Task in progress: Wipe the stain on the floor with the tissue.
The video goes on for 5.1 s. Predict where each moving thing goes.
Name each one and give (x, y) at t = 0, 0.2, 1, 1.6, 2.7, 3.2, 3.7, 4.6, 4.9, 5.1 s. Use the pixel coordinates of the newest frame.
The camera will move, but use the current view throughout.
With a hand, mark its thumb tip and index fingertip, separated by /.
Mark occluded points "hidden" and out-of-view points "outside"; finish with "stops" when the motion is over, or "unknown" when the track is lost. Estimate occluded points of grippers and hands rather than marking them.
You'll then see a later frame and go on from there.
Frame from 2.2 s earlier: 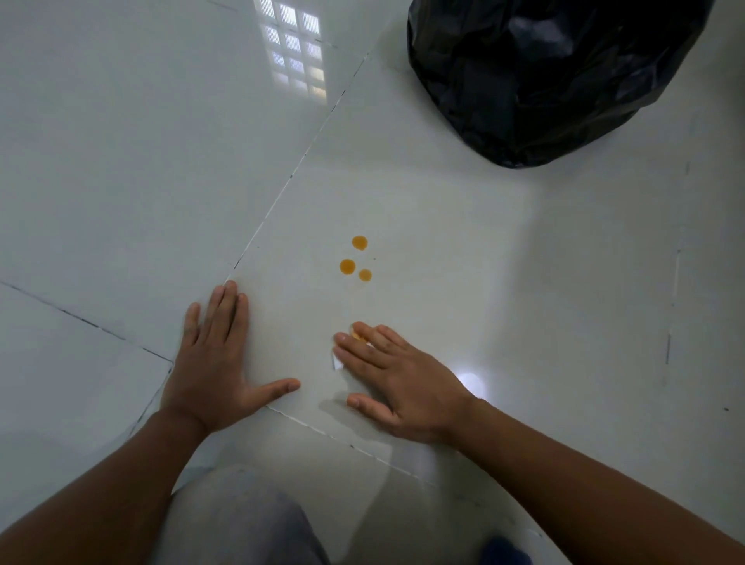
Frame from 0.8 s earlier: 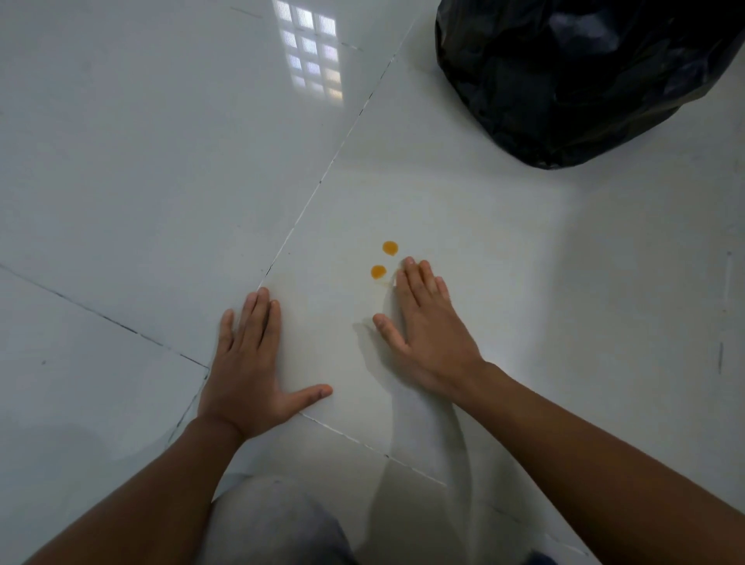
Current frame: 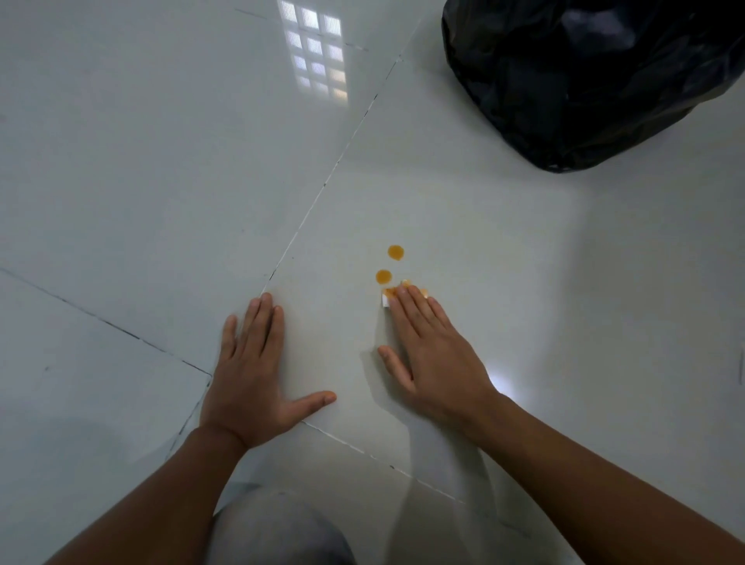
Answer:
orange-stained white tissue: (402, 296) (412, 293) (401, 239) (388, 261) (364, 278) (430, 263) (321, 333) (453, 384) (455, 382) (465, 385)
left hand: (330, 392)/(277, 315) (331, 391)/(277, 314) (331, 393)/(278, 315) (331, 391)/(278, 315) (331, 393)/(278, 315) (333, 392)/(278, 315) (333, 395)/(279, 315) (332, 394)/(279, 320) (335, 391)/(280, 321) (353, 383)/(313, 309)
right hand: (383, 345)/(394, 294) (392, 348)/(412, 291) (402, 265)/(409, 219) (390, 284)/(384, 247) (364, 317)/(360, 265) (418, 304)/(435, 250) (332, 372)/(317, 321) (451, 444)/(453, 371) (450, 440)/(454, 369) (464, 441)/(467, 371)

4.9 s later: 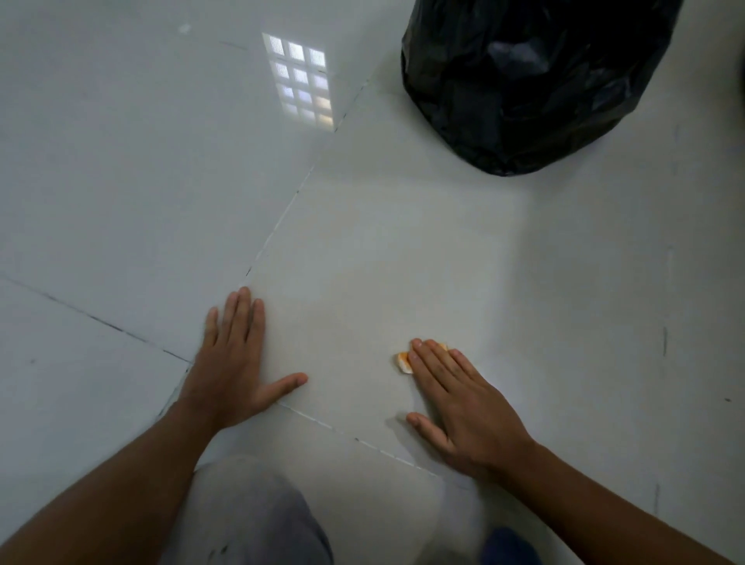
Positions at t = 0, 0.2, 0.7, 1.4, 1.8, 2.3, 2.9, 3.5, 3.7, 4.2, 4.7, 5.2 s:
orange-stained white tissue: (412, 360) (422, 362) (482, 277) (409, 390) (519, 306) (427, 230) (495, 315) (508, 324) (522, 324) (521, 306) (511, 319) (508, 313)
left hand: (304, 373)/(255, 313) (321, 365)/(286, 301) (370, 330)/(328, 287) (371, 333)/(333, 288) (375, 337)/(334, 286) (363, 336)/(331, 288) (368, 330)/(333, 289) stops
right hand: (407, 411)/(412, 349) (420, 412)/(424, 351) (467, 307)/(487, 268) (427, 414)/(406, 377) (522, 337)/(529, 297) (424, 257)/(431, 221) (500, 348)/(508, 305) (526, 365)/(528, 340) (541, 343)/(558, 315) (506, 323)/(553, 293) (523, 334)/(519, 312) (506, 317)/(513, 305)

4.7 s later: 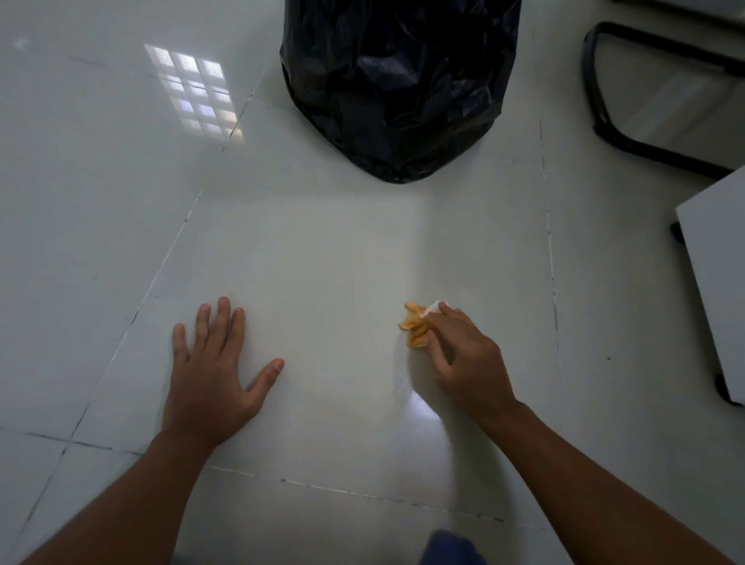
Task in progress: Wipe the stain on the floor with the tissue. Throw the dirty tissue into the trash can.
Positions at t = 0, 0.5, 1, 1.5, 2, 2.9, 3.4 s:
orange-stained white tissue: (421, 322) (419, 315) (416, 305) (411, 333) (402, 301) (440, 273) (494, 20)
left hand: (282, 357)/(239, 320) (281, 357)/(238, 320) (279, 363)/(237, 319) (280, 357)/(238, 319) (280, 355)/(239, 320) (294, 284)/(282, 267) (387, 26)/(371, 8)
right hand: (433, 335)/(428, 314) (418, 320)/(423, 307) (423, 309)/(411, 300) (410, 334)/(414, 342) (409, 303)/(408, 307) (432, 266)/(428, 259) (498, 2)/outside

